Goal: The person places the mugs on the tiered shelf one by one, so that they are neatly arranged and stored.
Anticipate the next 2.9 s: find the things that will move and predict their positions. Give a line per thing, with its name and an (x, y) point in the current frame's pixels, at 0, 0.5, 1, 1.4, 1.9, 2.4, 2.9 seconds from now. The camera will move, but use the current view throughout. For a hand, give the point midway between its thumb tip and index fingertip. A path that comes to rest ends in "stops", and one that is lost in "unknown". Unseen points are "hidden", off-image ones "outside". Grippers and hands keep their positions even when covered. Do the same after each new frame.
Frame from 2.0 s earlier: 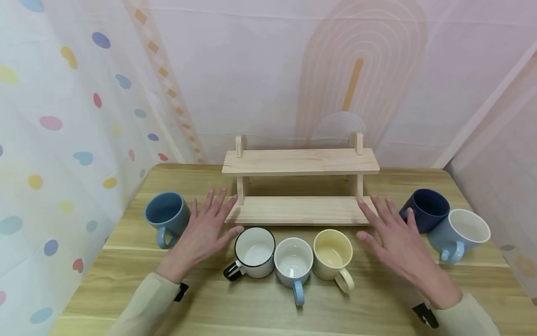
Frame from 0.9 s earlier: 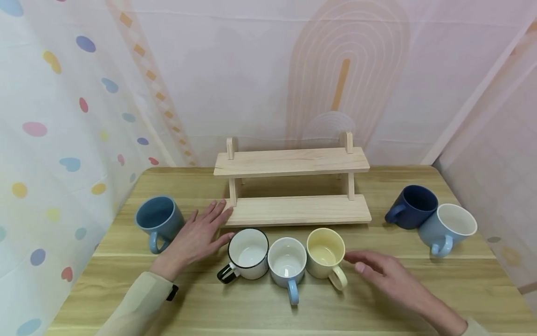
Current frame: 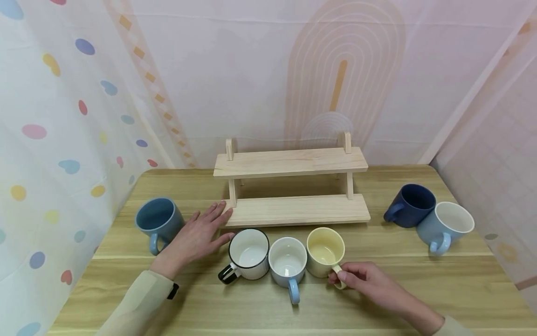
pale yellow mug: (325, 253) (324, 253) (329, 238) (340, 209) (345, 180) (347, 157) (342, 147)
right hand: (322, 275) (322, 278) (330, 263) (338, 235) (341, 204) (338, 179) (330, 164)

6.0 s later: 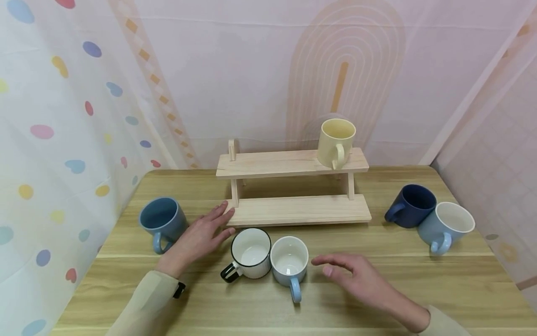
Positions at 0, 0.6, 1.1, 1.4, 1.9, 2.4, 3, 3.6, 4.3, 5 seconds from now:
light blue mug with white inside: (289, 262) (289, 262) (289, 262) (290, 262) (293, 253) (301, 221) (306, 190) (303, 166) (302, 150) (302, 147)
right hand: (304, 264) (290, 282) (279, 293) (280, 295) (292, 277) (299, 247) (302, 215) (294, 187) (288, 168) (287, 161)

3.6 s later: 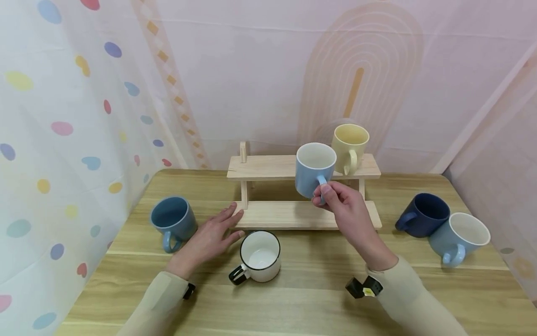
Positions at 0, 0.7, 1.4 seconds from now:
light blue mug with white inside: (315, 170) (314, 154) (313, 151)
right hand: (305, 191) (300, 172) (298, 164)

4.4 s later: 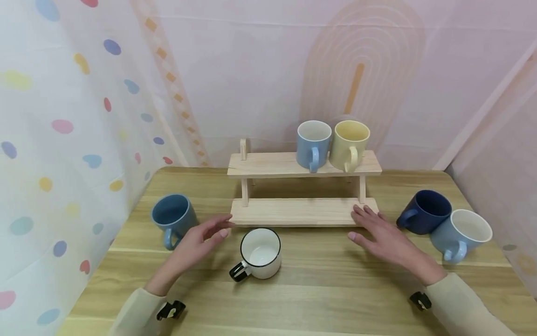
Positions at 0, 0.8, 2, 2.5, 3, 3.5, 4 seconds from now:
white mug with black rim and handle: (260, 254) (260, 254) (266, 250) (267, 231) (270, 202) (270, 174) (270, 153)
left hand: (220, 223) (223, 260) (236, 267) (241, 256) (249, 229) (257, 202) (260, 175)

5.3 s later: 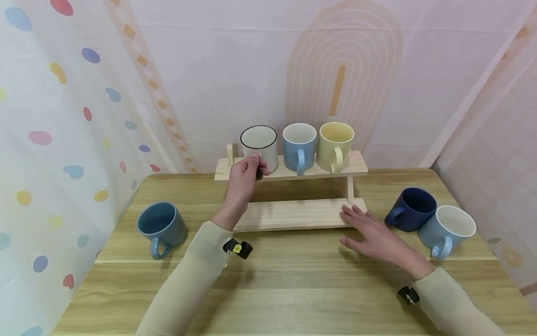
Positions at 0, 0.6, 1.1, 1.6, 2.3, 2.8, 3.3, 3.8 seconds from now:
left hand: (250, 161) (237, 168) (205, 190) (165, 206) (124, 230) (136, 246) (154, 244) (149, 242)

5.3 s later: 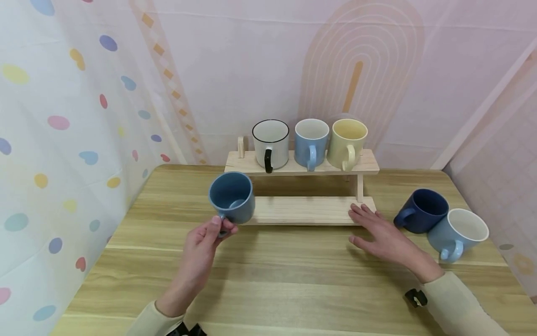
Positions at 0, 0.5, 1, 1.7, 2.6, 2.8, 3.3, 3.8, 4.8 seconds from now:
teal blue mug: (232, 198) (248, 199) (256, 199) (257, 196) stops
left hand: (215, 221) (234, 220) (246, 219) (253, 216) (255, 213) (254, 213) (254, 212) (253, 212) (220, 208)

